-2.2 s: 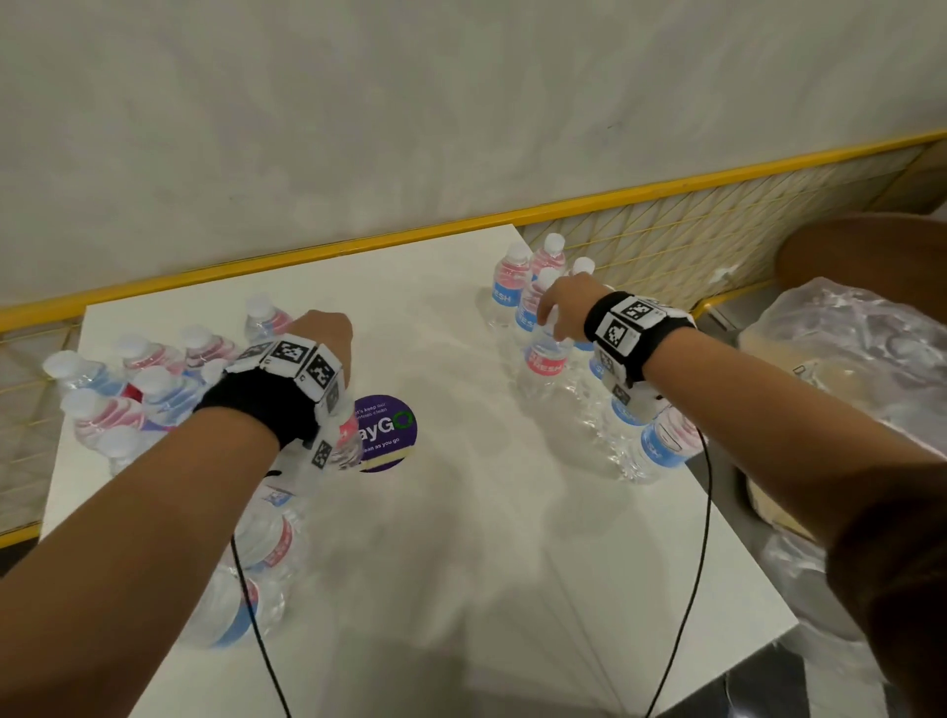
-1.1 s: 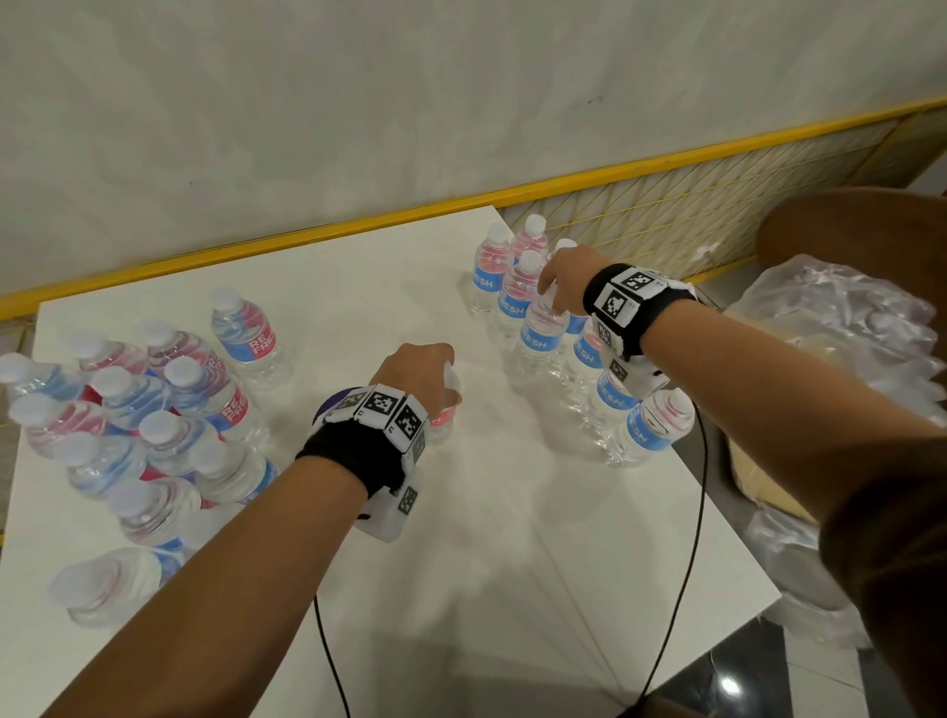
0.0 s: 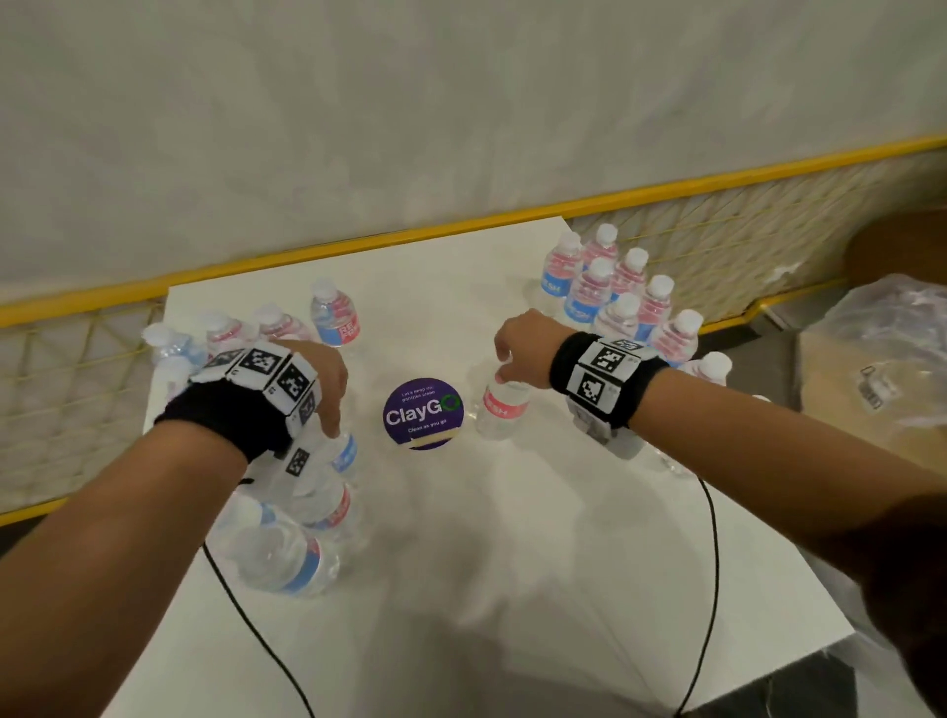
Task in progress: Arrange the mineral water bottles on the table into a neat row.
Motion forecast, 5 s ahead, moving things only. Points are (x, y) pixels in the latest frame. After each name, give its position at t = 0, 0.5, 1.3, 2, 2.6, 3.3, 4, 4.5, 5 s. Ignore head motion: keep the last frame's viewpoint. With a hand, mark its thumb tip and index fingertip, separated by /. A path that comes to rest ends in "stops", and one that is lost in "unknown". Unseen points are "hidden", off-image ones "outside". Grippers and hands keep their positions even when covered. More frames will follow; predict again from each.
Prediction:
small water bottle with pink and blue label: (503, 403) (616, 375) (637, 372) (646, 370) (646, 370) (646, 370) hidden hidden (652, 358)
small water bottle with pink and blue label: (334, 449) (432, 431) (551, 427) (594, 448) (673, 422) (668, 422) (667, 427) (659, 422) (660, 416)
left hand: (331, 433)/(327, 399) (440, 401)/(446, 387) (561, 415)/(566, 386) (587, 461)/(591, 386) (625, 417)/(625, 362) (622, 397)/(631, 348) (697, 406)/(703, 369) (686, 403)/(680, 386) (655, 380)/(657, 347)
right hand: (494, 373)/(507, 354) (619, 348)/(629, 335) (653, 343)/(639, 328) (588, 426)/(606, 417) (687, 405)/(676, 379) (730, 347)/(715, 323) (726, 366)/(718, 340) (723, 367)/(717, 346) (733, 367)/(744, 336)

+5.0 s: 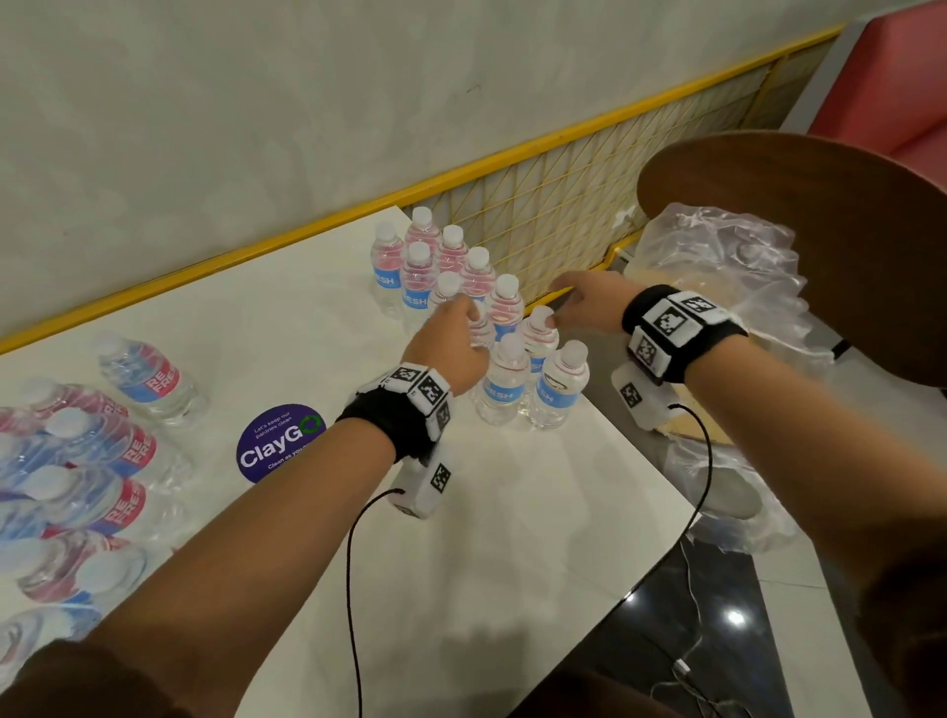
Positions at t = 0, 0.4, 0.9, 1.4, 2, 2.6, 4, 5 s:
small water bottle with pink and blue label: (478, 329) (466, 344) stops
small water bottle with pink and blue label: (47, 686) (47, 686) (47, 686) (47, 686) (53, 701) (438, 499) (527, 419) (479, 407)
small water bottle with pink and blue label: (114, 574) (114, 574) (114, 574) (114, 574) (164, 579) (324, 487) (334, 485) (323, 441)
small water bottle with pink and blue label: (93, 500) (93, 500) (93, 500) (93, 500) (93, 500) (93, 500) (93, 500) (221, 473)
left hand: (479, 350)/(476, 318) (506, 387)/(463, 311) (437, 384)/(416, 336) (159, 564)/(179, 511) (209, 525)/(198, 501) (355, 435)/(352, 436) (393, 485)/(379, 416) (218, 436)/(211, 427)
right hand: (544, 319)/(553, 288) (569, 378)/(574, 363) (570, 362)/(593, 321) (224, 627)/(211, 610) outside/(123, 631) (429, 514)/(457, 446) (541, 392)/(549, 369) (365, 403)/(357, 382)

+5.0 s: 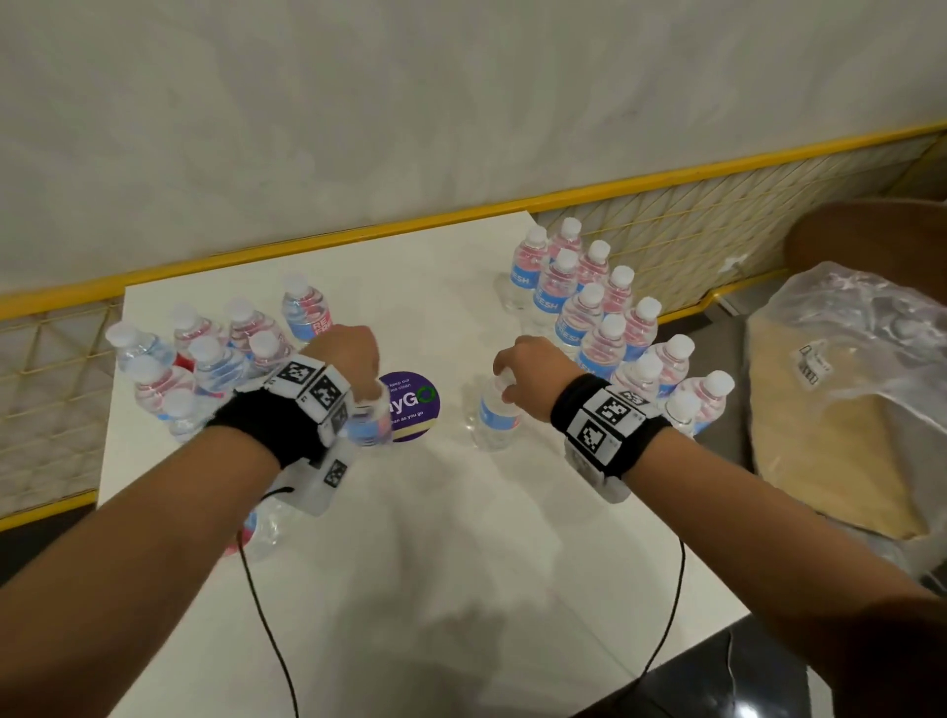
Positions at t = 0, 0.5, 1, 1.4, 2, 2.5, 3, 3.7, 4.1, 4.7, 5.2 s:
small water bottle with pink and blue label: (497, 410) (485, 293) (483, 276) (479, 242) (479, 242) (479, 242) (479, 242) (479, 242) (485, 263) (494, 272) (494, 272)
small water bottle with pink and blue label: (368, 417) (416, 402) (411, 401) (419, 380) (492, 339) (486, 311) (480, 301) (519, 302) (514, 310) (519, 303) (519, 297)
small water bottle with pink and blue label: (272, 355) (272, 355) (272, 355) (272, 355) (288, 374) (293, 373) (304, 375) (425, 381) (429, 382) (428, 384) (492, 386)
left hand: (377, 385)/(370, 376) (432, 373)/(424, 370) (438, 388)/(422, 374) (438, 351)/(418, 367) (281, 386)/(281, 333) (271, 347)/(288, 335) (289, 349)/(304, 338) (419, 352)/(433, 339) (426, 357)/(430, 355) (429, 353)/(438, 339) (452, 321)/(447, 306)
right hand: (507, 386)/(498, 367) (492, 272)/(487, 259) (502, 251)/(487, 250) (431, 389)/(399, 347) (497, 337)/(504, 308) (488, 294)/(499, 271) (479, 269)/(494, 259) (522, 275)/(531, 264) (491, 248)/(487, 236) (514, 266)/(525, 240) (485, 366)/(494, 347)

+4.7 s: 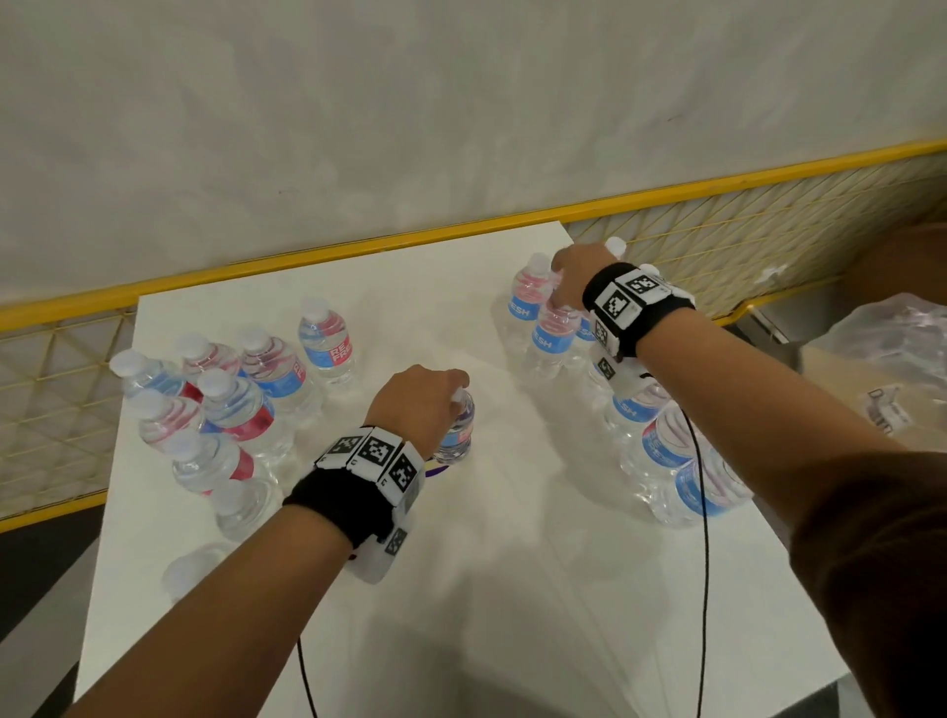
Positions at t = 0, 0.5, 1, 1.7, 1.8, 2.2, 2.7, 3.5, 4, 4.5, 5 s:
small water bottle with pink and blue label: (454, 426) (525, 430) (586, 377) (577, 362) stops
small water bottle with pink and blue label: (327, 340) (327, 340) (347, 350) (542, 451) (552, 448) (580, 445) (603, 413) (604, 409) stops
small water bottle with pink and blue label: (275, 369) (275, 369) (275, 369) (275, 369) (275, 369) (287, 380) (297, 390) (432, 446) (588, 513) (656, 491) (639, 467)
small water bottle with pink and blue label: (247, 505) (247, 505) (247, 505) (247, 505) (247, 505) (247, 505) (247, 505) (247, 505) (247, 505) (247, 505) (271, 541)
left hand: (457, 393)/(467, 375) (484, 360)/(478, 341) (345, 335)/(327, 316) (548, 412)/(536, 411) (511, 377)/(502, 376) (305, 360)/(301, 332) (286, 374)/(267, 343) (427, 387)/(433, 381) (571, 465)/(566, 434) (323, 479)/(324, 434) (275, 518)/(282, 467)
right hand: (552, 294)/(563, 264) (519, 411)/(528, 387) (593, 350)/(585, 336) (527, 444)/(525, 396) (541, 439)/(548, 407) (584, 433)/(586, 400) (610, 397)/(612, 369) (614, 393)/(612, 367) (546, 497)/(564, 451) (658, 470)/(665, 443) (640, 442)/(649, 418)

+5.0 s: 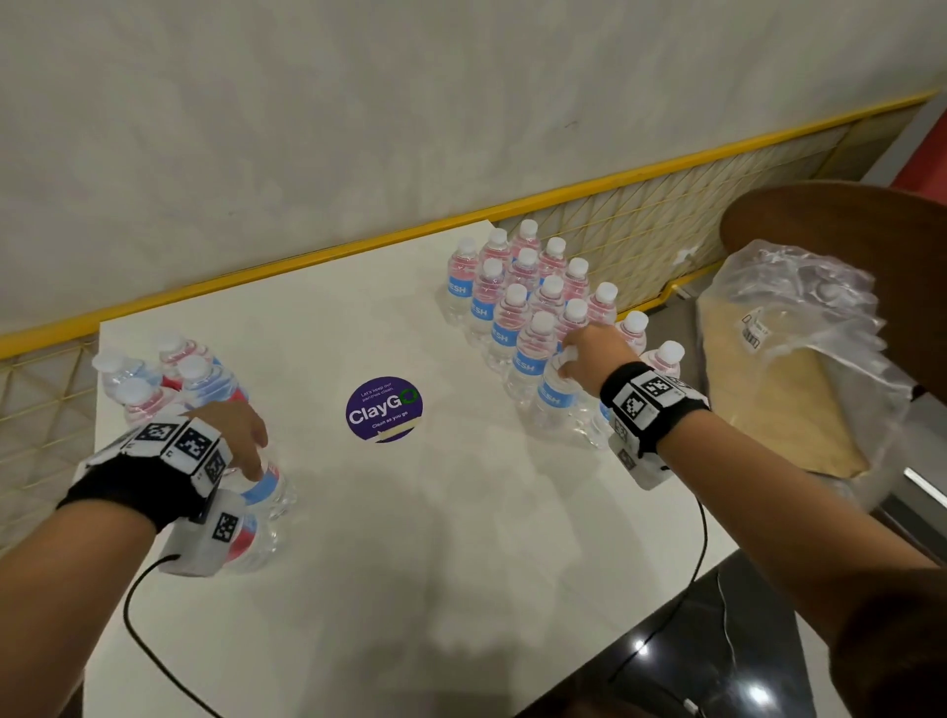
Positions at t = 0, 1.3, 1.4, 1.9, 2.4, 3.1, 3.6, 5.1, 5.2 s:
small water bottle with pink and blue label: (259, 481) (411, 476) (413, 473) (461, 478) (588, 434) (593, 426) stops
small water bottle with pink and blue label: (240, 537) (217, 548) (225, 543) (384, 497) (440, 466) (457, 423) (435, 300) (434, 291) (433, 290)
left hand: (260, 470)/(261, 433) (231, 554)/(253, 504) (235, 549)/(262, 505) (395, 496)/(410, 464) (451, 462)/(459, 433) (466, 421)/(464, 391) (441, 301)/(427, 285) (447, 319)/(419, 298) (449, 322)/(416, 305)
right hand: (560, 369)/(567, 352) (419, 460)/(408, 425) (421, 457)/(410, 424) (470, 466)/(457, 434) (593, 428)/(588, 396) (601, 415)/(596, 378) (593, 412)/(589, 373) (593, 435)/(591, 395) (591, 431)/(591, 390)

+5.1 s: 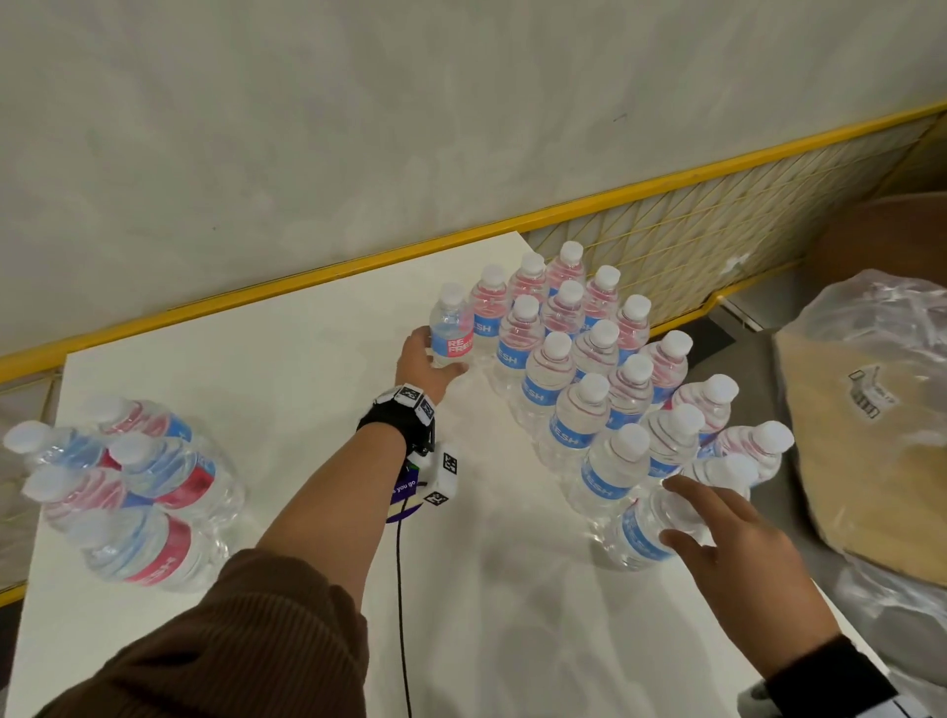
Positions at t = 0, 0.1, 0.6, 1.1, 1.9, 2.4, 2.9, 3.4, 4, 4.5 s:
small water bottle with pink and blue label: (141, 546) (141, 546) (141, 546) (141, 546) (141, 546) (233, 556) (341, 567) (495, 553) (491, 559) (487, 482)
small water bottle with pink and blue label: (169, 472) (169, 472) (169, 472) (169, 472) (169, 472) (169, 472) (169, 472) (168, 481) (354, 562) (412, 528)
left hand: (467, 363)/(433, 334) (469, 366)/(430, 343) (470, 372)/(437, 349) (469, 372)/(440, 345) (452, 380)/(415, 346) (138, 503)/(91, 468) (338, 528)/(319, 503) (144, 444)/(109, 420) (350, 562)/(338, 470) (408, 571)/(398, 496)
right hand: (664, 556)/(661, 497) (661, 550)/(661, 490) (612, 603)/(641, 565) (634, 572)/(650, 551) (635, 570)/(660, 548) (590, 635)/(594, 633) (352, 659)/(393, 544) (468, 603)/(505, 533) (483, 554)/(497, 505) (482, 460)/(490, 430)

